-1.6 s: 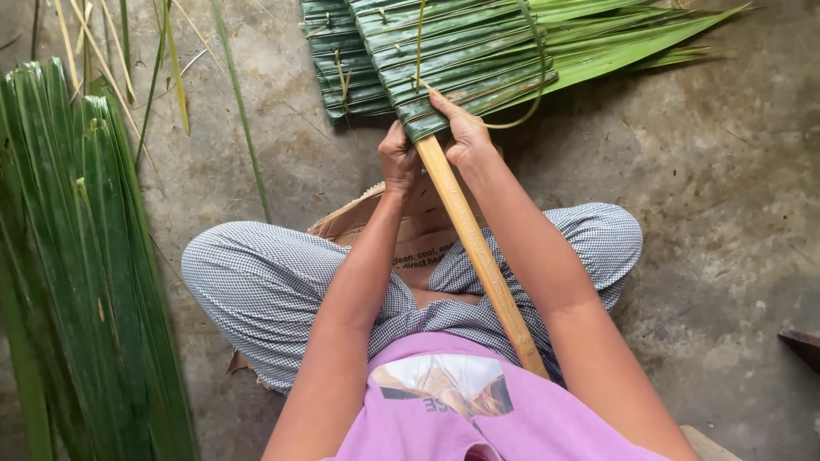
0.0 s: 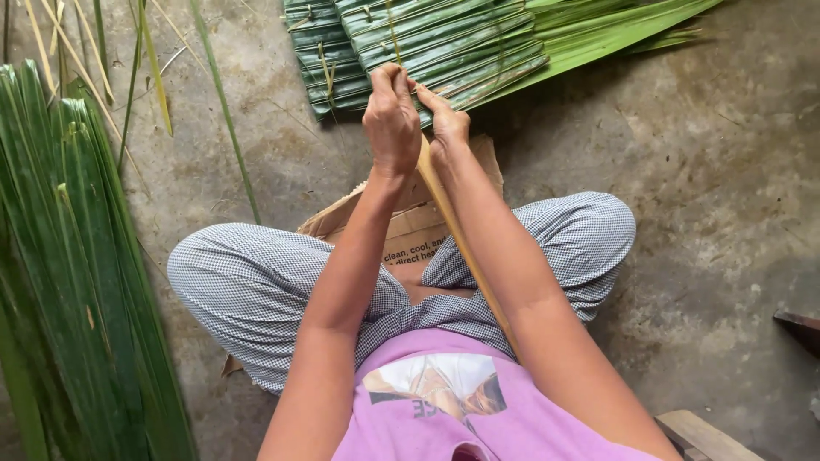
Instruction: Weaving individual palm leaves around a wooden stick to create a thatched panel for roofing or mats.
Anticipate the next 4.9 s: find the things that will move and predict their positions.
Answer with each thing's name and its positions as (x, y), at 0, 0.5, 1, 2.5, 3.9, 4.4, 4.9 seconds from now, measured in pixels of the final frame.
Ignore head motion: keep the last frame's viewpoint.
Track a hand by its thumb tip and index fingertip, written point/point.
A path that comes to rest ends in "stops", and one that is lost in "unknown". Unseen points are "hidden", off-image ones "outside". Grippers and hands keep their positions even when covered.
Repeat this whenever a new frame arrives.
thin green stitching strip: (396, 51) (445, 39) (427, 48) (415, 57) (447, 55) (436, 49) (493, 88)
left hand: (405, 79)/(403, 73) outside/(391, 27) outside (400, 50)/(390, 51) (415, 125)/(417, 102) (440, 122)/(439, 121) (464, 163)/(472, 127)
right hand: (422, 91)/(421, 93) (424, 92)/(424, 88) (419, 87)/(424, 96) (419, 99)/(419, 97) (425, 97)/(425, 103) (427, 98)/(426, 106) (426, 96)/(419, 110)

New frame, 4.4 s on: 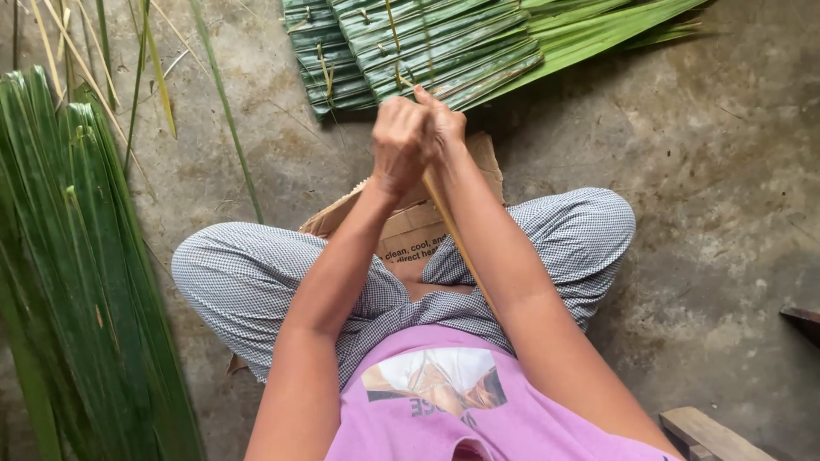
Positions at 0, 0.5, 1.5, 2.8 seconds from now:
thin green stitching strip: (427, 41) (484, 78) (489, 104) hidden
left hand: (433, 114)/(432, 113) (457, 154)/(464, 119) (467, 148)/(476, 142) (451, 168)/(436, 147)
right hand: (422, 92)/(421, 100) (421, 90)/(415, 104) (423, 86)/(414, 88) (464, 115)/(448, 134)

